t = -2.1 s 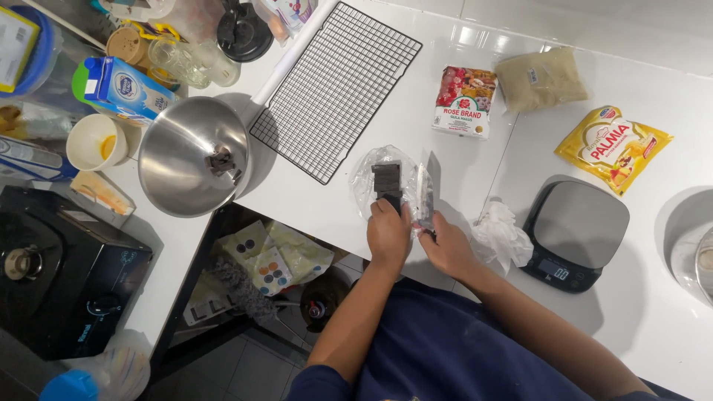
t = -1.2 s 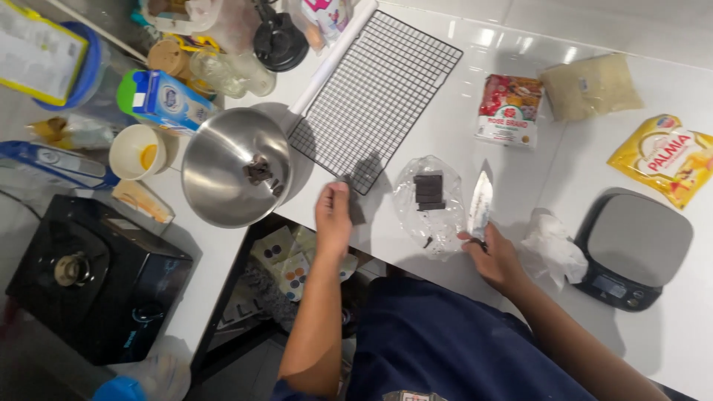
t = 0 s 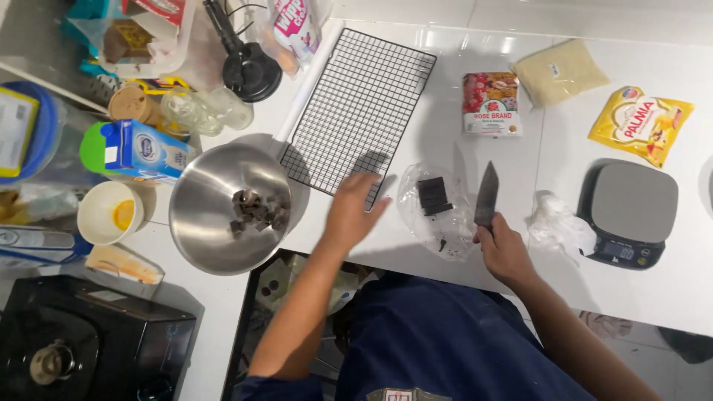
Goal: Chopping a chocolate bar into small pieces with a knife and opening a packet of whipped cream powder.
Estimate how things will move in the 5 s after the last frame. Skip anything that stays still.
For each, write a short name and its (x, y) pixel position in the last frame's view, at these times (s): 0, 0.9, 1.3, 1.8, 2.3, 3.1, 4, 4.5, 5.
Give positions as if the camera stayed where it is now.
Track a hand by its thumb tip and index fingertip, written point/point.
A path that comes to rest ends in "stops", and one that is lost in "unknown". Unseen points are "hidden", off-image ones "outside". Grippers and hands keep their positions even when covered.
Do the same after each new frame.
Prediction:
kitchen knife with wooden handle: (485, 212) (467, 217) (443, 202) (442, 199) (437, 203) (436, 204) (450, 209) (483, 223) (498, 232)
left hand: (387, 199)/(382, 175) (426, 196)/(424, 189) (424, 176)/(430, 166) (426, 178)/(428, 180) (422, 181)/(420, 186) (422, 179)/(418, 186) (435, 215)/(420, 181) (428, 219)/(423, 203) (443, 211)/(423, 202)
right hand: (483, 229)/(480, 231) (469, 234)/(471, 241) (449, 229)/(452, 233) (440, 233)/(448, 232) (438, 224)/(447, 227) (439, 224)/(444, 231) (462, 256)/(463, 239) (482, 238)/(487, 255) (496, 245)/(509, 260)

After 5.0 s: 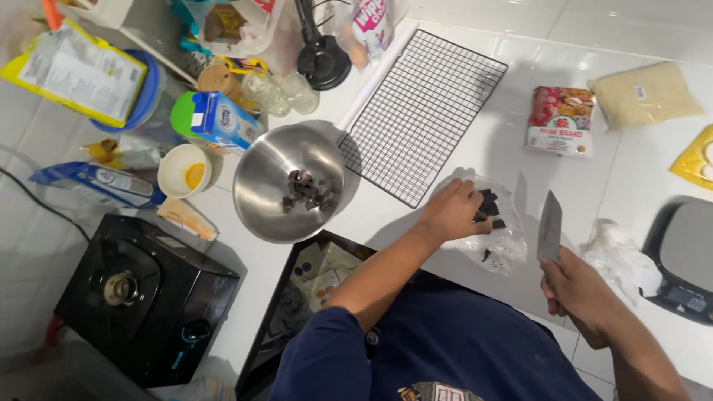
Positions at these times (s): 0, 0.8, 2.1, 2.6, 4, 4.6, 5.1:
kitchen knife with wooden handle: (549, 247) (532, 238) (523, 242) (538, 249) (523, 244) (548, 205) (548, 220)
dark chocolate bar: (488, 208) (488, 208) (495, 210) (381, 159) (282, 177) hidden hidden
bunch of cut chocolate pieces: (478, 212) (297, 167) hidden hidden hidden hidden hidden
left hand: (492, 218)/(471, 207) (299, 172)/(296, 177) (498, 224)/(496, 203) (379, 158)/(381, 149) (288, 188)/(288, 172) (290, 177)/(286, 192) (436, 214)/(428, 188)
right hand: (545, 260)/(556, 278) (529, 249)/(541, 268) (522, 275)/(531, 271) (536, 266)/(531, 274) (520, 258)/(524, 279) (551, 233)/(559, 228) (491, 255)/(526, 241)

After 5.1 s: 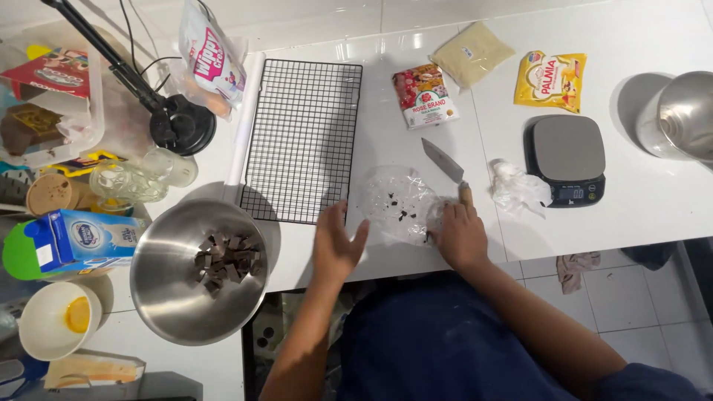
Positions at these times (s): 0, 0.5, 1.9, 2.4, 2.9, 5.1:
clear plastic wrapper: (399, 206) (401, 205) (289, 200) (602, 304) outside hidden
crumpled white plastic bag: (518, 188) (518, 188) (518, 188) (518, 188) (611, 278) hidden
left hand: (364, 222)/(346, 202) (369, 220)/(359, 200) (311, 246)/(297, 220) (506, 223)/(523, 182) (578, 279)/(618, 266) unknown
right hand: (427, 232)/(447, 205) (440, 224)/(440, 205) (269, 217)/(281, 199) (611, 311)/(607, 299) outside (687, 252)/(679, 255)

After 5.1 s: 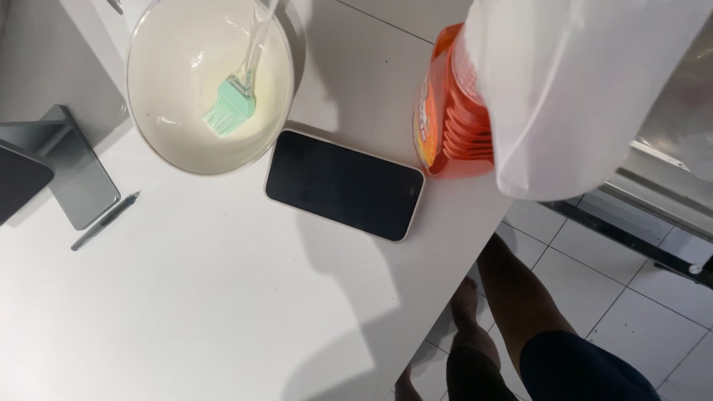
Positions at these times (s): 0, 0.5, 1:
right hand: (451, 244)/(452, 245) (524, 368)/(531, 372) outside

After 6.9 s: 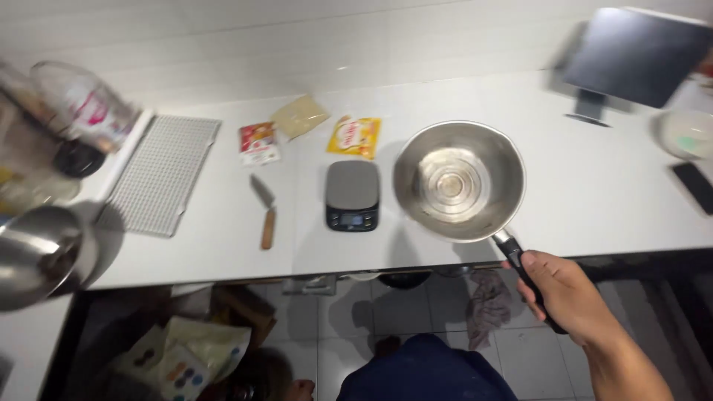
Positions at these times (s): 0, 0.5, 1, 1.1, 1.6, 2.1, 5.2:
steel saucepan with black handle: (459, 182) (351, 180) (352, 188) (351, 187) (344, 180) stops
Wippy Cream powder pouch: (91, 109) (91, 109) (91, 109) (91, 109) (91, 109) (91, 109) (17, 80)
right hand: (526, 255)/(500, 270) (411, 208)/(416, 209) (410, 207)/(407, 192) (406, 206)/(403, 186) (387, 220)/(391, 202) (353, 259)/(363, 234) (286, 221)/(292, 197)

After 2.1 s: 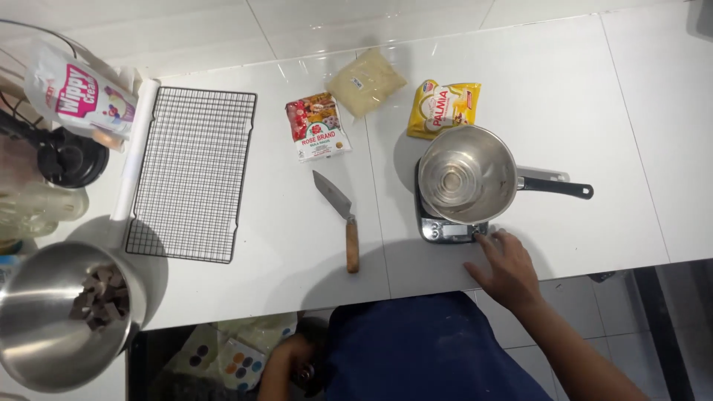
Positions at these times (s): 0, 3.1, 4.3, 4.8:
Wippy Cream powder pouch: (82, 96) outside (384, 235) (385, 237)
left hand: (319, 349)/(312, 356) outside (371, 251)/(375, 214) (378, 253)/(376, 221)
right hand: (469, 266)/(480, 235) (404, 238)/(413, 209) (427, 245)/(412, 204) (416, 211)/(416, 181)

